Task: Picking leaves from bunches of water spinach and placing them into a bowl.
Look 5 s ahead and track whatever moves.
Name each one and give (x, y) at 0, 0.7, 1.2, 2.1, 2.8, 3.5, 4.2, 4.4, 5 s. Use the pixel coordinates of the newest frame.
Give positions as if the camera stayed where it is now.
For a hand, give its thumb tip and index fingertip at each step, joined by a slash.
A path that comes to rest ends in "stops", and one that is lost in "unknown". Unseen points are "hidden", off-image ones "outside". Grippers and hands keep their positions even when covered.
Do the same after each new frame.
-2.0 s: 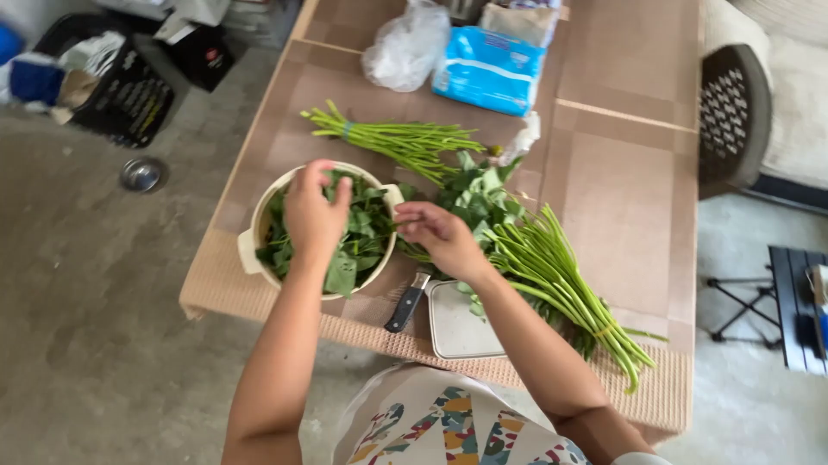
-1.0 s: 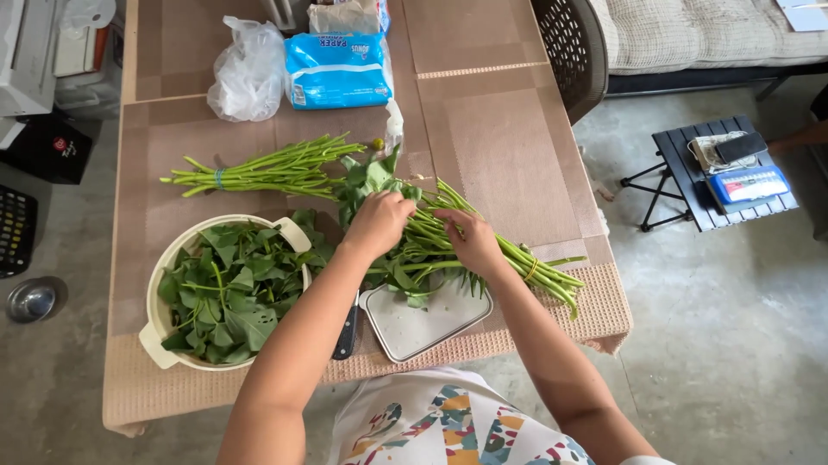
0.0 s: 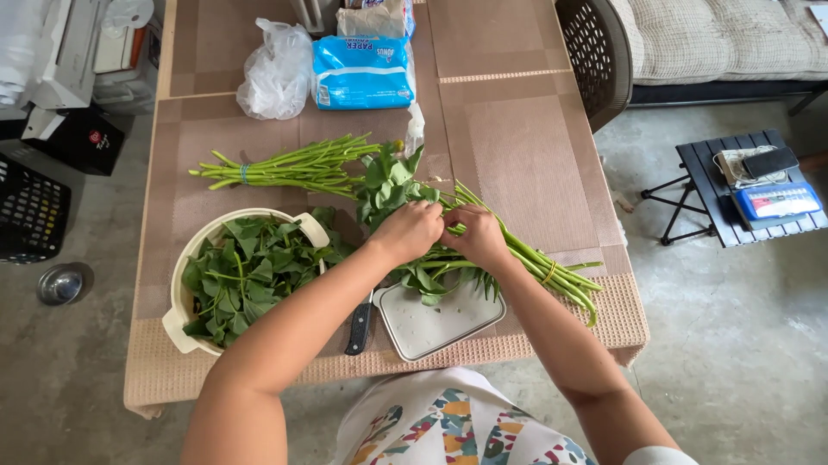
left hand: (434, 229)/(432, 228) (428, 223)/(424, 235) (408, 184)/(409, 203) (413, 195)/(401, 203) (429, 212)/(432, 213) (433, 208)/(430, 218) (437, 221)/(437, 208) (438, 215)/(442, 207) (441, 221)/(436, 223)
right hand: (442, 235)/(448, 222) (440, 235)/(442, 229) (444, 230)/(444, 224) (455, 222)/(442, 220) (444, 220)/(440, 222) (445, 216)/(444, 209) (458, 206)/(444, 200) (451, 229)/(449, 225) (455, 228)/(456, 225)

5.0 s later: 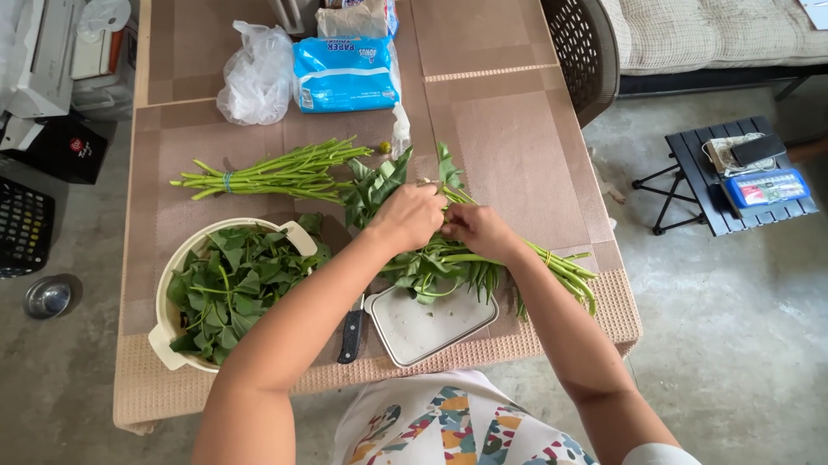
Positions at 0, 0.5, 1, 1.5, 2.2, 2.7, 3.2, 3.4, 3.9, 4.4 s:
left hand: (433, 221)/(427, 223) (436, 232)/(431, 229) (406, 210)/(398, 206) (268, 260)/(257, 257) (288, 290)/(248, 233) (301, 251)/(264, 206) (416, 222)/(405, 204) (404, 222)/(393, 206) (404, 175)/(401, 164) (516, 283)/(528, 277)
right hand: (446, 227)/(448, 224) (454, 237)/(447, 225) (423, 226)/(417, 200) (284, 267)/(260, 250) (291, 280)/(256, 263) (330, 285)/(311, 260) (472, 211)/(464, 205) (468, 210)/(459, 203) (466, 221)/(466, 211) (478, 211)/(474, 209)

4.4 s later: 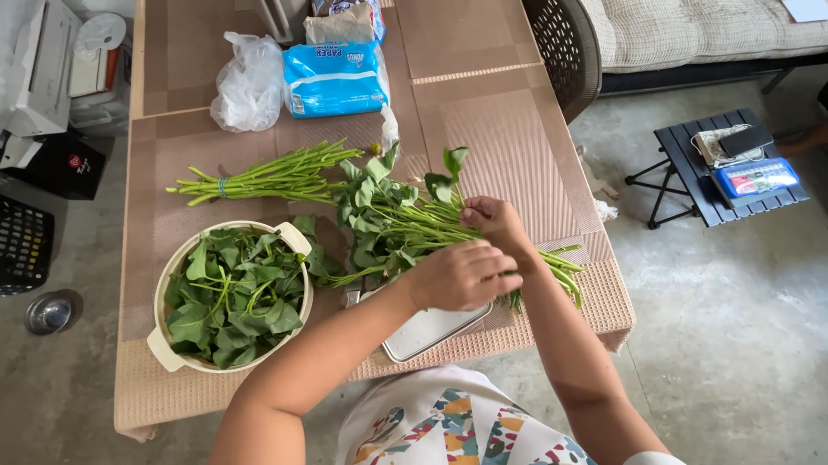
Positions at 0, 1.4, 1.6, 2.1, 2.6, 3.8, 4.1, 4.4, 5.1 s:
left hand: (502, 280)/(514, 273) (435, 228)/(435, 226) (429, 232)/(430, 228) (296, 223)/(301, 214) (241, 288)/(246, 264) (401, 221)/(404, 213) (409, 207)/(420, 193) (433, 223)/(443, 205) (441, 223)/(437, 228)
right hand: (466, 211)/(463, 209) (453, 239)/(455, 235) (460, 228)/(463, 225) (361, 243)/(349, 221) (285, 310)/(258, 284) (438, 245)/(437, 234) (449, 228)/(449, 221) (452, 221)/(449, 221) (451, 233)/(449, 226)

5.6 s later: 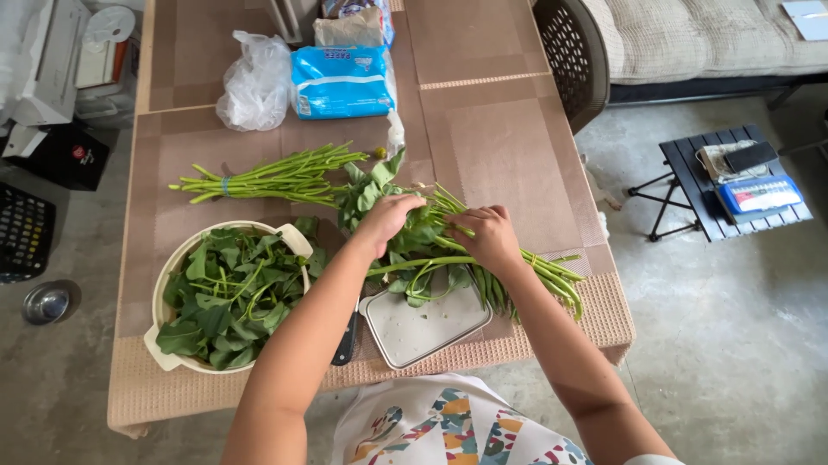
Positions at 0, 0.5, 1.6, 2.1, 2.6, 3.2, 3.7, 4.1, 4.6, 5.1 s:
leafy water spinach bunch with yellow rubber band: (442, 232) (437, 237) (437, 237) (437, 237) (434, 231) (435, 219) (433, 216) (436, 218) (436, 217) (441, 221)
left hand: (417, 199)/(423, 213) (284, 222)/(279, 220) (254, 286)/(214, 271) (321, 232)/(295, 223) (395, 279)/(400, 256) (389, 215)/(400, 184) (387, 186)/(399, 171) (394, 186)/(403, 175) (403, 187)/(411, 175) (416, 184)/(409, 191)
right hand: (448, 231)/(448, 221) (328, 257)/(317, 222) (294, 308)/(265, 301) (374, 245)/(363, 231) (447, 240)/(440, 236) (436, 212)/(433, 203) (438, 190)/(431, 188) (422, 183)/(415, 180) (418, 190)/(418, 186) (435, 202)/(419, 190)

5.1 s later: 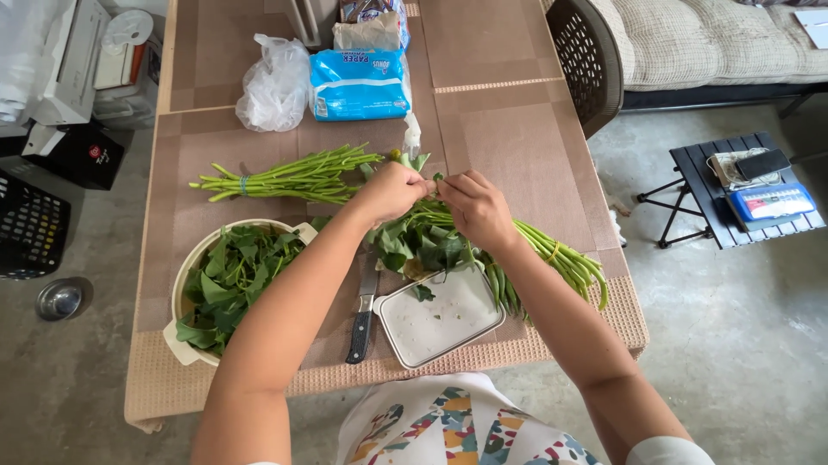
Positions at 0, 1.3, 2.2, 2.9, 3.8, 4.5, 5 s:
handful of water spinach sprigs: hidden hidden hidden hidden hidden (426, 254) (388, 260)
left hand: (434, 183)/(427, 190) (443, 197)/(448, 192) (438, 205)/(439, 212) (480, 224)/(471, 210) (465, 228)/(469, 228) (461, 246)/(451, 241) (452, 232)/(453, 217)
right hand: (454, 200)/(439, 188) (461, 186)/(450, 186) (457, 210)/(453, 201) (477, 184)/(466, 183) (471, 224)/(463, 216) (472, 225)/(464, 227) (464, 222)/(466, 233)

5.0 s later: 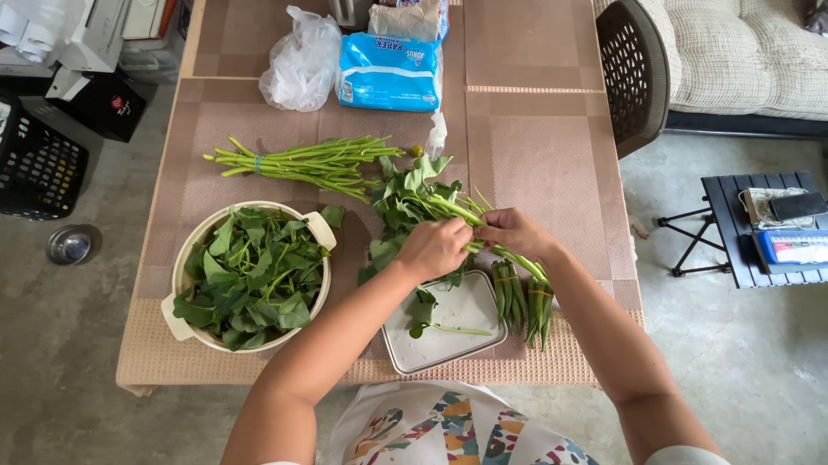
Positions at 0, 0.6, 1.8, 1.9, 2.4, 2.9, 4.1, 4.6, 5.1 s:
leafy water spinach bunch with yellow rubber band: (466, 222) (479, 222) (476, 219) (476, 219) (476, 219) (476, 219) (476, 219) (476, 219) (486, 222)
handful of water spinach sprigs: (395, 258) (414, 250) (354, 242) (278, 235) (273, 265) (274, 268) (260, 268) hidden hidden
left hand: (464, 237)/(467, 223) (469, 282)/(455, 273) (312, 221)/(305, 205) (268, 226)/(256, 203) (268, 278)/(252, 252) (257, 276)/(235, 247) (217, 262)/(185, 245) (358, 231)/(360, 216) (448, 256)/(455, 203)
right hand: (478, 228)/(478, 239) (487, 208)/(483, 199) (389, 179)/(384, 155) (330, 216)/(323, 187) (289, 285)/(285, 246) (312, 231)/(306, 234) (295, 246)/(304, 237) (464, 207)/(463, 194) (501, 244)/(511, 206)

